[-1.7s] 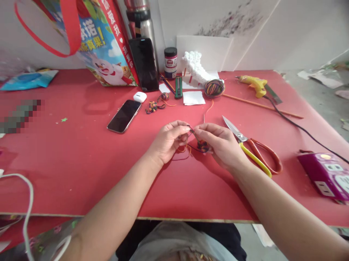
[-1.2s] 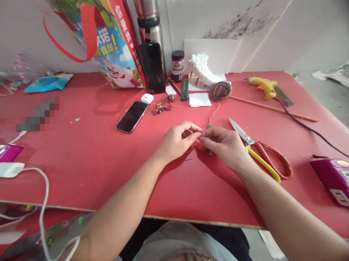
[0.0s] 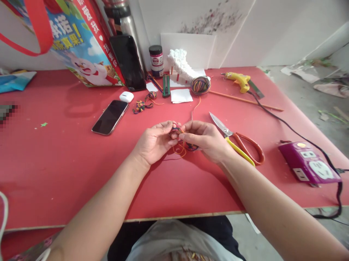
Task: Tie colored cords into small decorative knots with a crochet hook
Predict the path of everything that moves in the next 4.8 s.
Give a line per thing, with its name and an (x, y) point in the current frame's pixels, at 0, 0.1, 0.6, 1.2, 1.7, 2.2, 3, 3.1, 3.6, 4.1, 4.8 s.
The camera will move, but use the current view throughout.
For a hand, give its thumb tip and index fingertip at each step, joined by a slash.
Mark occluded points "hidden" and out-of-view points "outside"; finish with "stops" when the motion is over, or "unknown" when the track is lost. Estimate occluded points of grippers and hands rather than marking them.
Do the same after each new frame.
multicolored knotted cord: (181, 140) (180, 140) (179, 138) (180, 139) (180, 140) (176, 140) (175, 137) (175, 137) (180, 133) stops
left hand: (177, 126)/(177, 127) (177, 126)/(177, 126) (176, 122)/(174, 125) (182, 123)/(178, 128) (178, 125)/(176, 128) (180, 123)/(176, 129) (170, 117)/(169, 120) (170, 118)/(170, 118) (179, 122)/(177, 127) (180, 122)/(179, 127) (173, 123)/(171, 117)
right hand: (175, 139)/(181, 134) (176, 137)/(182, 133) (183, 130)/(186, 128) (182, 131)/(183, 136) (184, 134)/(185, 137) (174, 138)/(177, 134) (174, 135)/(176, 134) (174, 138)/(176, 133) (182, 128)/(184, 121) (181, 132)/(182, 124) (181, 131)/(183, 124)

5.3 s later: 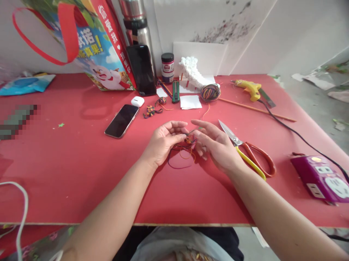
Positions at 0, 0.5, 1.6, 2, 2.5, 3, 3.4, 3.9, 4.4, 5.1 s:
multicolored knotted cord: (188, 143) (189, 145) (197, 148) (195, 147) (183, 137) (181, 146) (188, 148) (188, 150) (189, 152) (190, 152)
left hand: (189, 136)/(186, 126) (194, 136)/(191, 130) (197, 136)/(193, 141) (194, 134)/(191, 138) (181, 126)/(177, 128) (186, 128)/(181, 131) (196, 132)/(188, 135) (194, 134)/(189, 137) (193, 136)/(191, 140) (199, 139)/(191, 140)
right hand: (192, 132)/(190, 124) (192, 134)/(194, 138) (192, 141)/(196, 143) (193, 133)/(195, 139) (198, 143)/(194, 135) (189, 141)/(186, 134) (196, 140)/(191, 139) (196, 140)/(190, 142) (191, 136)/(195, 140) (193, 135)/(195, 138)

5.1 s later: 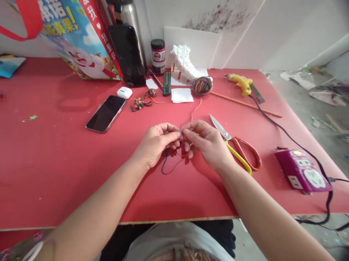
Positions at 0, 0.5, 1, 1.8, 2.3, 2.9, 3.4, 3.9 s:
left hand: (187, 133)/(179, 135) (194, 136)/(184, 135) (189, 135)/(181, 134) (184, 131)/(183, 130) (183, 130)/(178, 129) (183, 132)/(180, 136) (187, 132)/(181, 136) (196, 135)/(185, 136)
right hand: (180, 129)/(184, 133) (181, 131)/(186, 132) (182, 130)/(185, 132) (183, 131)/(185, 132) (186, 132)/(187, 125) (187, 132)/(186, 125) (186, 134)/(185, 134) (188, 136)/(190, 137)

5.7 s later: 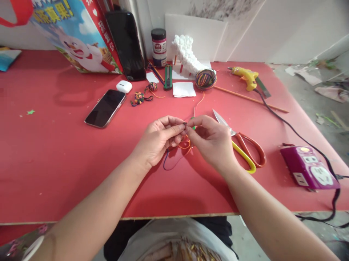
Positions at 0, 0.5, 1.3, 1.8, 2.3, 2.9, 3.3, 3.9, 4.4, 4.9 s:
left hand: (190, 127)/(182, 125) (191, 127)/(182, 128) (195, 129)/(181, 128) (189, 130)/(183, 130) (184, 130)/(183, 129) (188, 127)/(184, 124) (187, 131)/(185, 121) (187, 128)/(183, 119) (188, 129)/(184, 119) (186, 127)/(181, 118)
right hand: (187, 130)/(186, 131) (190, 130)/(188, 134) (189, 132)/(186, 134) (187, 131)/(187, 132) (186, 131)/(185, 131) (186, 129)/(187, 130) (182, 131)/(181, 125) (185, 123)/(186, 127) stops

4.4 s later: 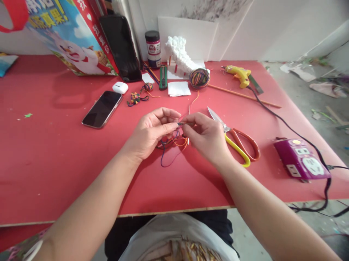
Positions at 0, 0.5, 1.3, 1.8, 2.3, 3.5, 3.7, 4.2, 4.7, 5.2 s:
left hand: (181, 125)/(178, 116) (180, 124)/(175, 116) (178, 121)/(175, 114) (175, 122)/(172, 113) (177, 122)/(174, 115) (185, 127)/(178, 127) (183, 129)/(178, 127) (187, 127)/(180, 129) stops
right hand: (182, 127)/(180, 127) (178, 125)/(180, 126) (184, 120)/(185, 121) (180, 121)/(183, 125) (181, 121)/(183, 125) (180, 122)/(183, 126) (180, 122)/(184, 126) (176, 122)/(181, 126) (181, 118)/(185, 123) (180, 117)/(184, 123)

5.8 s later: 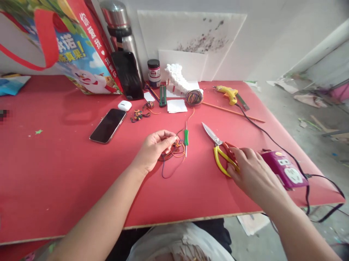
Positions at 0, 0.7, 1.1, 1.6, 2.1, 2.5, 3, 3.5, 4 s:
multicolored knotted cord: (174, 149) (171, 144) (171, 150) (173, 152) (175, 146) (173, 148) (167, 158) (174, 157) (169, 161)
scissors with yellow and red handles: (221, 146) (227, 157) (202, 160) (198, 159) (217, 143) stops
left hand: (179, 138)/(175, 140) (174, 135)/(169, 138) (180, 139)/(175, 142) (180, 143)/(178, 147) (172, 137)/(171, 136) (175, 140)/(172, 136) (175, 139)/(172, 137) (181, 144)/(179, 137) (170, 149)/(167, 153)
right hand: (229, 160)/(228, 150) (214, 176)/(216, 152) (193, 182)/(197, 154) (189, 178)/(191, 153) (212, 149)/(218, 141) (187, 149)/(186, 136) (171, 145)/(172, 152) (177, 145)/(177, 153) (168, 153)/(169, 160)

